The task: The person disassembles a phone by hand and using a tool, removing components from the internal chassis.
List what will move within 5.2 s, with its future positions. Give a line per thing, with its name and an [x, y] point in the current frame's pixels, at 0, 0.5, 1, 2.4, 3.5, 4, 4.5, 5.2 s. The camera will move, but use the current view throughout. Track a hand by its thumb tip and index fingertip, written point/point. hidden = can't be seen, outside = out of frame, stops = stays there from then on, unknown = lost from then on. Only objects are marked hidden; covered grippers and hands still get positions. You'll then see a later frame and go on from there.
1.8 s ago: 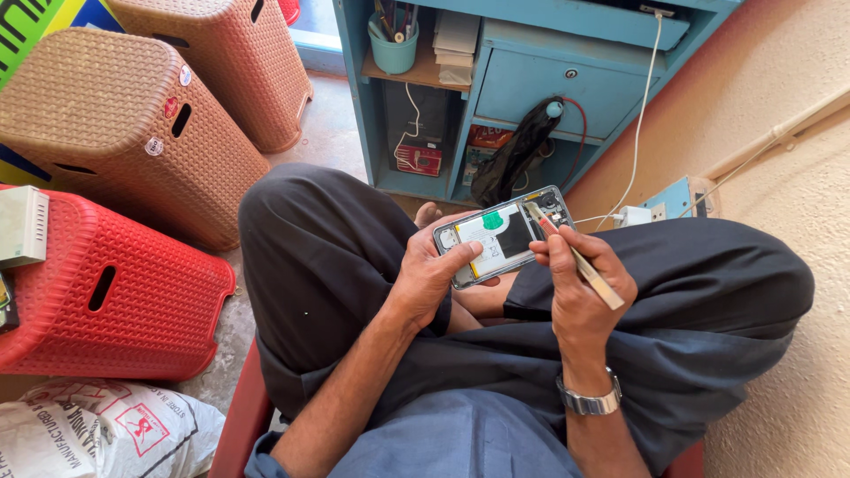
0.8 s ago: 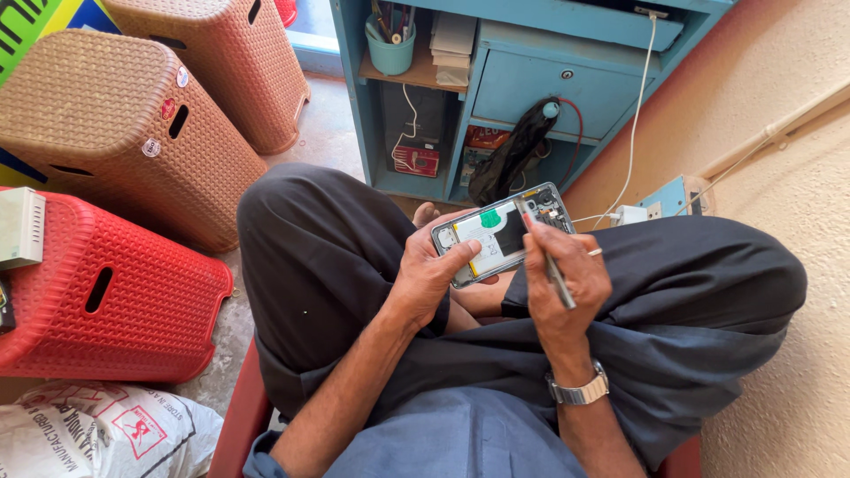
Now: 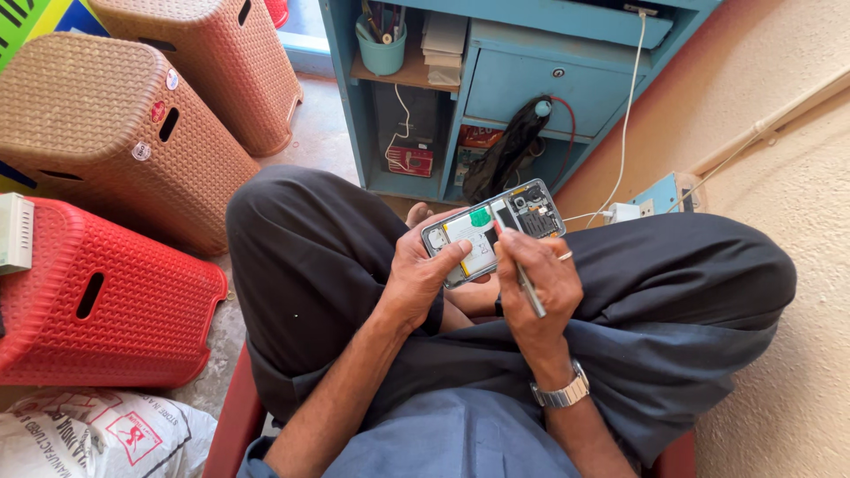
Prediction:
smartphone with exposed internals: [493, 232] [492, 234] [493, 231] [502, 230] [506, 234] [494, 238] [492, 237] [506, 243]
flat metal tool with red band: [519, 268] [526, 267] [518, 273] [503, 282] [500, 288] [445, 297] [505, 276] [493, 276]
left hand: [468, 240]/[475, 213] [468, 243]/[474, 215] [468, 243]/[472, 216] [475, 256]/[477, 218] [467, 250]/[475, 220] [463, 241]/[468, 221] stops
right hand: [499, 246]/[506, 236] [504, 242]/[513, 233] [497, 246]/[506, 237] [480, 259]/[487, 250] [473, 266]/[481, 249] [441, 310]/[429, 286] [484, 261]/[485, 241] [471, 262]/[474, 245]

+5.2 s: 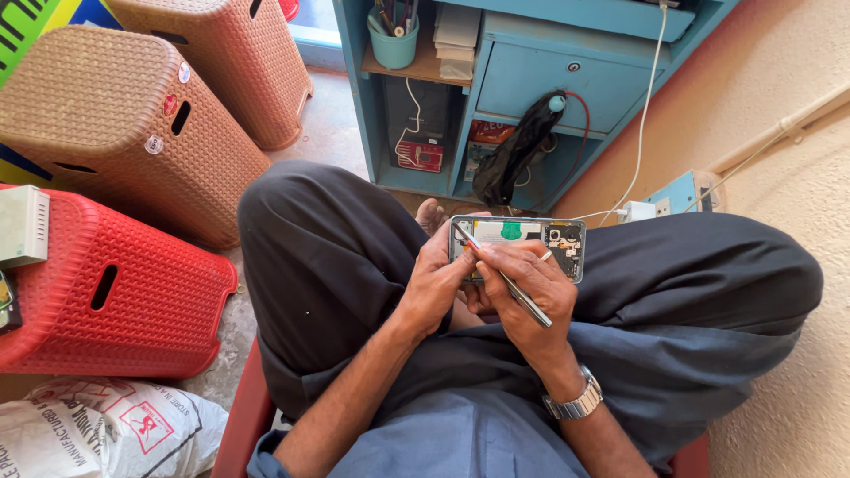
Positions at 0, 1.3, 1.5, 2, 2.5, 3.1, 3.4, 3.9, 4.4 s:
smartphone with exposed internals: [518, 243] [505, 235] [509, 230] [511, 196] [536, 244] [554, 268] [569, 269] [525, 248] [505, 238]
flat metal tool with red band: [505, 278] [500, 283] [508, 277] [675, 277] [665, 285] [664, 295] [674, 309] [604, 280] [571, 263]
left hand: [475, 244]/[487, 222] [471, 242]/[474, 222] [473, 234]/[475, 218] [453, 213]/[476, 202] [468, 243]/[493, 229] [492, 267]/[510, 262] [486, 258]/[511, 251] [463, 240]/[463, 244] [452, 229]/[444, 228]
right hand: [482, 263]/[485, 246] [482, 259]/[488, 245] [489, 256]/[493, 241] [672, 252]/[673, 229] [658, 267]/[645, 235] [631, 263]/[634, 244] [647, 270]/[652, 255] [585, 253]/[588, 239] [557, 238]/[561, 231]

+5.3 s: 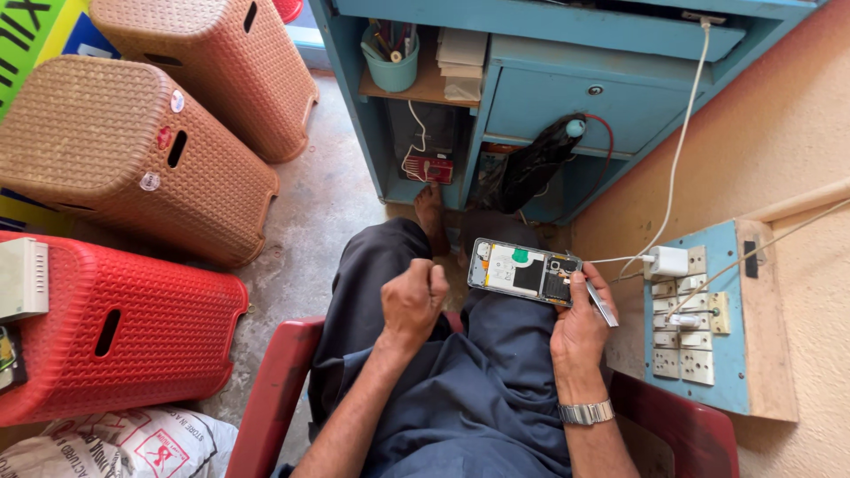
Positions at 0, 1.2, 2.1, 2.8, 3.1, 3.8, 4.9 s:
flat metal tool with red band: [596, 299] [576, 312] [507, 308] [517, 315] [526, 310] stops
left hand: [441, 267]/[432, 268] [493, 290]/[496, 283] stops
right hand: [578, 275]/[585, 265] [563, 289]/[563, 269] [494, 297]/[494, 283] [504, 299]/[507, 284] [517, 294]/[518, 280] stops

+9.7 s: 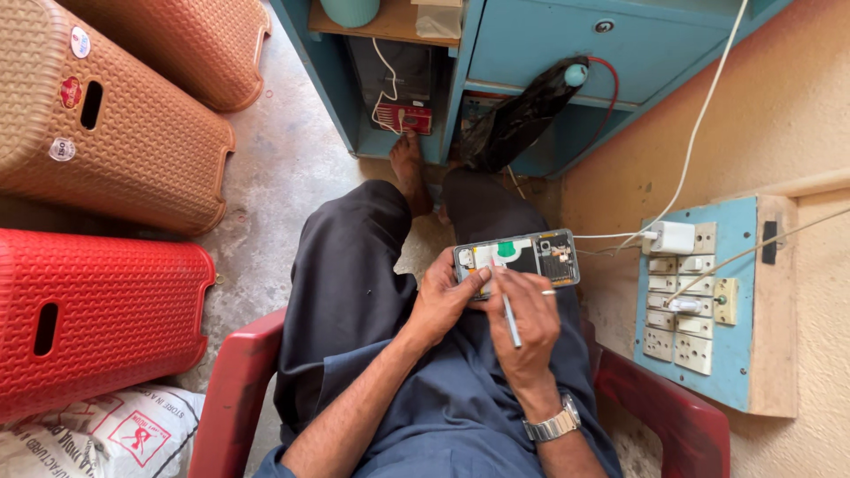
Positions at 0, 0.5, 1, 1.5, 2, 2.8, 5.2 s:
flat metal tool with red band: [506, 303] [510, 301] [543, 294] [531, 293] [518, 294] [508, 299] hidden
right hand: [495, 288]/[499, 271] [497, 288]/[500, 270] [533, 277]/[537, 259] [524, 278]/[528, 258] [508, 280]/[513, 261] [493, 282]/[493, 265] unknown

